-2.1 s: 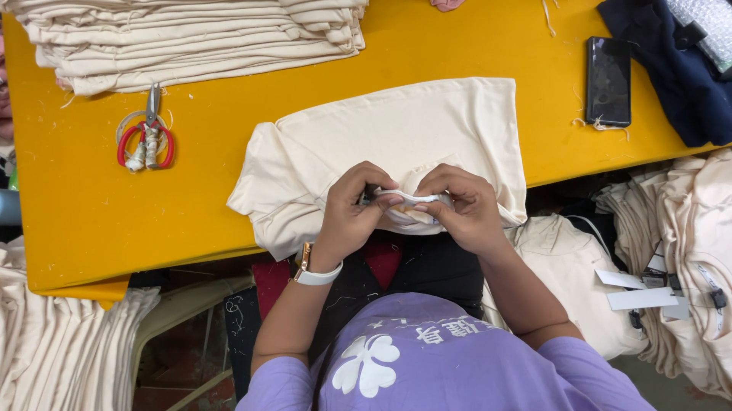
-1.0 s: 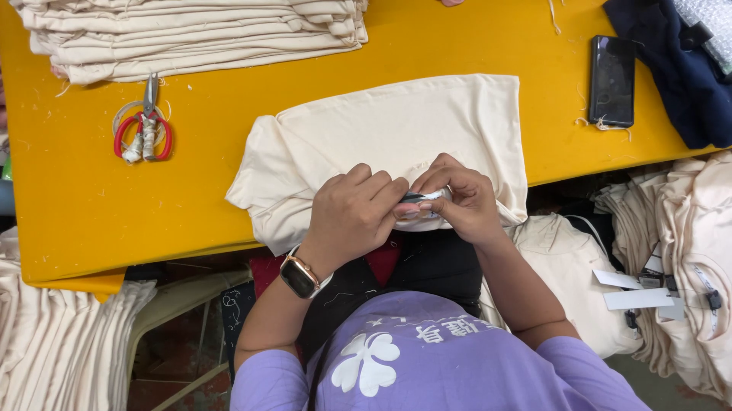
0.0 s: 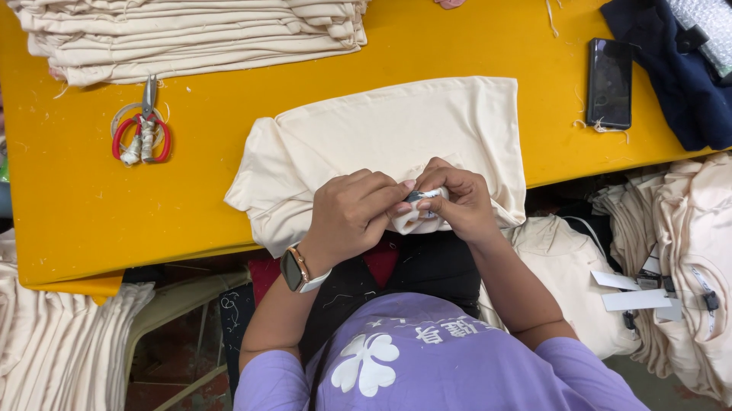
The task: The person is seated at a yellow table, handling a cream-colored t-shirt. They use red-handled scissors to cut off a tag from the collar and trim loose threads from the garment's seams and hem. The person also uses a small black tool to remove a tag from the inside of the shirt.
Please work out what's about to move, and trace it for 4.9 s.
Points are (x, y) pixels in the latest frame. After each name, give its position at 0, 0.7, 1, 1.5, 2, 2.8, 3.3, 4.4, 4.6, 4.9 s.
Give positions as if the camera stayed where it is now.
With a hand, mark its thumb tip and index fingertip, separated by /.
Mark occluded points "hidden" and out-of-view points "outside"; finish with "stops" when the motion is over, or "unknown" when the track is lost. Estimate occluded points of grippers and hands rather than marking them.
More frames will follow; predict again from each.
small black thread snips: (408, 198) (400, 198) (407, 198) (381, 188) (398, 197) (401, 197) (386, 199) (397, 200) (404, 199) (403, 196)
left hand: (411, 201)/(408, 196) (403, 202)/(402, 190) (409, 201)/(405, 197) (397, 189)/(403, 181) (402, 199)/(395, 194) (406, 199)/(402, 192) (402, 194)/(409, 189) (406, 208)/(406, 186) (414, 206)/(408, 184) (411, 205)/(404, 184)

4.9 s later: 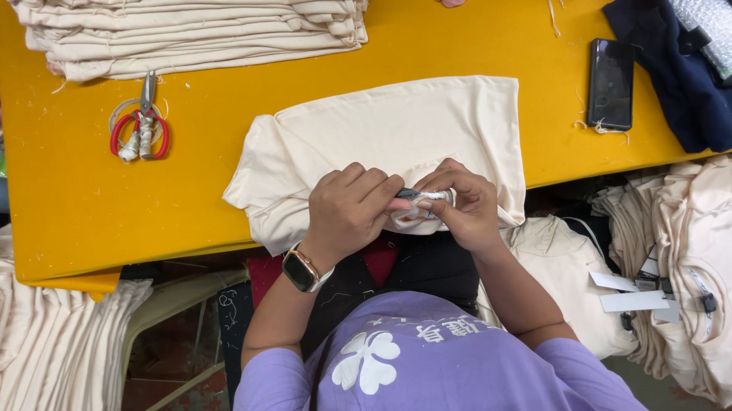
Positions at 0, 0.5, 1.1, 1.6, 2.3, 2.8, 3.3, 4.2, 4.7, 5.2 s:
cream t-shirt: (381, 156) (381, 156) (381, 157) (381, 156) (384, 157) (383, 158) (381, 166) (379, 166) (377, 169) (376, 172)
small black thread snips: (403, 194) (407, 194) (404, 196) (368, 210) (396, 205) (409, 206) (375, 202) (396, 253) (266, 207) (262, 209)
left hand: (411, 203)/(404, 182) (413, 200)/(407, 181) (410, 204)/(405, 184) (399, 199)/(403, 197) (410, 217)/(397, 185) (417, 213)/(404, 195) (387, 207)/(371, 191) (393, 237)/(396, 227) (298, 184)/(286, 173) (292, 183)/(284, 172)
right hand: (414, 202)/(421, 197) (415, 200)/(421, 194) (414, 199)/(419, 195) (414, 196)/(417, 202) (415, 198)/(420, 203) (413, 201)/(418, 203) (420, 190)/(425, 192) (370, 185)/(363, 177) (365, 187)/(337, 172) (382, 192)/(362, 184)

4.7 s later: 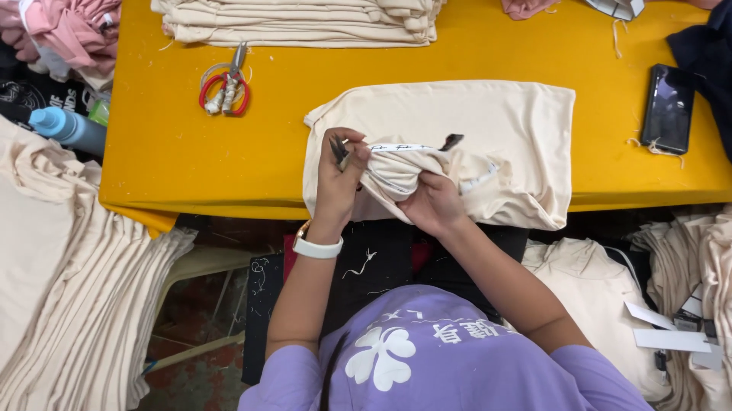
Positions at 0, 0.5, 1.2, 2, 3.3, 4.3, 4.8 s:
cream t-shirt: (435, 152) (437, 150) (434, 151) (436, 150) (458, 158) (433, 141) (425, 132)
small black thread snips: (342, 156) (338, 159) (342, 156) (363, 159) (300, 58) (260, 104) (260, 104)
left hand: (366, 148)/(356, 139) (360, 147)/(354, 137) (365, 148)/(356, 135) (394, 170)/(385, 148) (289, 59)/(301, 30) (540, 155)/(519, 97) (433, 66)/(410, 68)
right hand: (417, 172)/(392, 155) (438, 171)/(419, 161) (453, 186)/(457, 187) (456, 196)/(464, 184) (601, 213)/(593, 209) (632, 101)/(636, 99) (540, 98)/(531, 80)

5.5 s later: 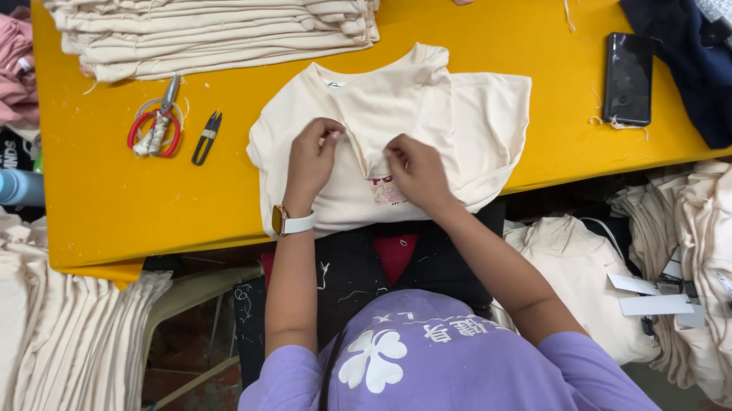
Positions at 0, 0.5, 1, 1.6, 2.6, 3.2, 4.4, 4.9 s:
cream t-shirt: (377, 143) (379, 142) (382, 151) (385, 150) (377, 154) (375, 158) (372, 153) (371, 152)
red-handled scissors: (159, 121) (159, 121) (159, 121) (159, 121) (159, 121) (161, 120) (410, 202) (411, 204)
left hand: (336, 132)/(342, 127) (356, 106)/(361, 98) (382, 175)/(390, 156) (356, 170)/(356, 133) (368, 178)/(353, 159) (154, 141)/(142, 135) (405, 230)/(402, 208) (406, 230)/(404, 212)
right hand: (386, 155)/(387, 150) (404, 177)/(408, 168) (511, 185)/(487, 168) (527, 167)/(514, 149) (536, 160)/(511, 189) (427, 177)/(465, 103) (436, 180)/(453, 149) (435, 180)/(454, 145)

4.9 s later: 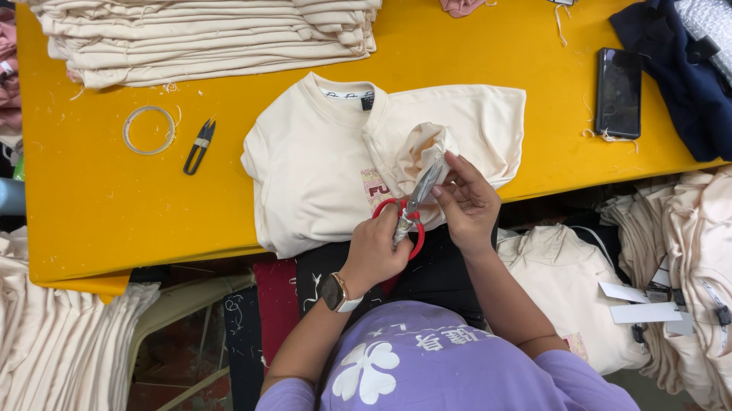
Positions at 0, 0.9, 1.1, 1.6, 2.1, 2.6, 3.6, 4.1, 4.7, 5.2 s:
right hand: (433, 188)/(451, 154) (440, 179)/(464, 142) (441, 178)/(465, 140) (439, 184)/(462, 148) (436, 183)/(460, 145) (435, 184)/(459, 147) (429, 185)/(453, 140) (428, 189)/(454, 144) (431, 188)/(454, 146) (430, 192)/(452, 150)

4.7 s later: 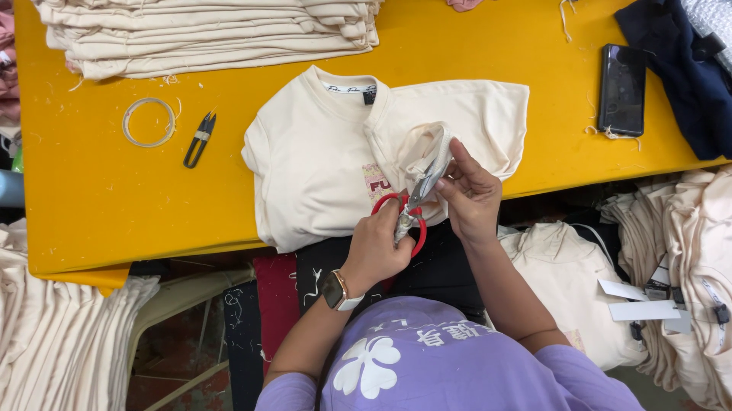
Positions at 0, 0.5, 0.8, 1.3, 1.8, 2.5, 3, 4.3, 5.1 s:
left hand: (403, 237)/(404, 215) (406, 238)/(407, 220) (407, 240)/(409, 224) (409, 240)/(410, 224) (410, 239)/(409, 222) (409, 244)/(406, 230) (406, 247)/(405, 233) (412, 243)/(409, 227) (412, 241)/(410, 224)

